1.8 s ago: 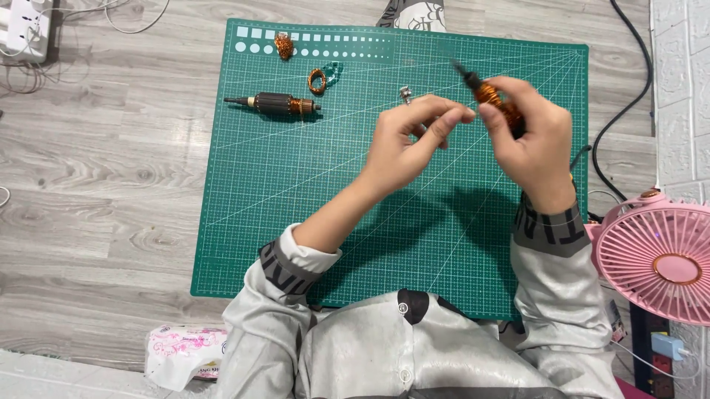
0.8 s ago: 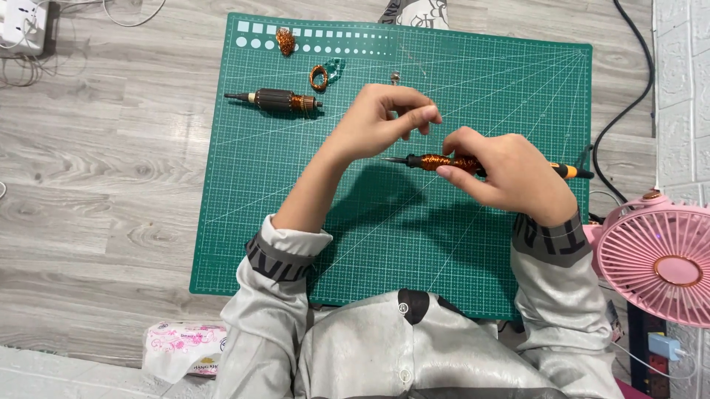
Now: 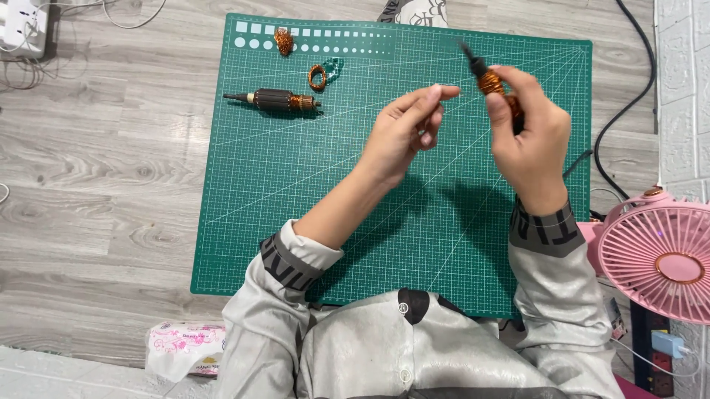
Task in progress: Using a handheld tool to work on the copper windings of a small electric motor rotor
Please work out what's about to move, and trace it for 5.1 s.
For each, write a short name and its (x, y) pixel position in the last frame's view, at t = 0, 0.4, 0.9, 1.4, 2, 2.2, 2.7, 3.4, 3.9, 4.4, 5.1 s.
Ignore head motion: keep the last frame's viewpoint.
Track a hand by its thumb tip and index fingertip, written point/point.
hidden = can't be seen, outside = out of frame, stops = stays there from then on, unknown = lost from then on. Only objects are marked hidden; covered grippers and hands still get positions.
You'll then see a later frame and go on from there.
black and orange soldering iron wrapped in copper wire: (505, 102) (488, 135) (488, 176) (514, 89) (461, 150) (452, 150) (441, 159) (458, 170) (462, 165) (462, 176) (470, 168)
left hand: (435, 92)/(455, 94) (442, 100)/(452, 106) (432, 98)/(443, 106) (459, 132)/(467, 143) (429, 101)/(439, 104) (421, 94)/(430, 97) (405, 96)/(411, 101) (416, 180)/(421, 188) (392, 157)/(403, 168) (395, 161)/(405, 169) (418, 186)/(415, 180)
right hand: (488, 92)/(493, 68) (464, 137)/(465, 113) (456, 180)/(453, 179) (498, 81)/(504, 82) (421, 157)/(435, 141) (411, 157)/(429, 143) (406, 165)/(421, 153) (428, 163)/(432, 136) (435, 160)/(438, 136) (427, 176)/(433, 155) (434, 163)/(448, 151)

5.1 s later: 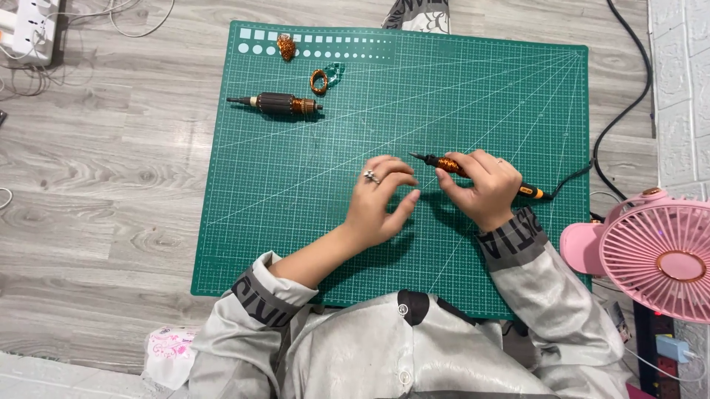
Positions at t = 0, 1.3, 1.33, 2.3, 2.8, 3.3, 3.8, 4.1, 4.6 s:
black and orange soldering iron wrapped in copper wire: (470, 174) (456, 190) (456, 189) (461, 212) (465, 220) (467, 219) (466, 218) (464, 214) (450, 169)
left hand: (418, 191)/(416, 185) (423, 198)/(429, 178) (422, 197)/(428, 177) (424, 203)/(436, 192) (427, 213)/(448, 219) (427, 216)/(450, 221) (432, 225)/(447, 221) (430, 221)/(446, 214) (413, 182)/(414, 162)
right hand: (435, 169)/(449, 157) (436, 190)/(438, 168) (437, 189)/(440, 167) (438, 218)/(446, 210) (456, 230)/(447, 222) (459, 231)/(443, 221) (457, 231)/(444, 222) (453, 223)/(444, 211) (439, 175)/(460, 160)

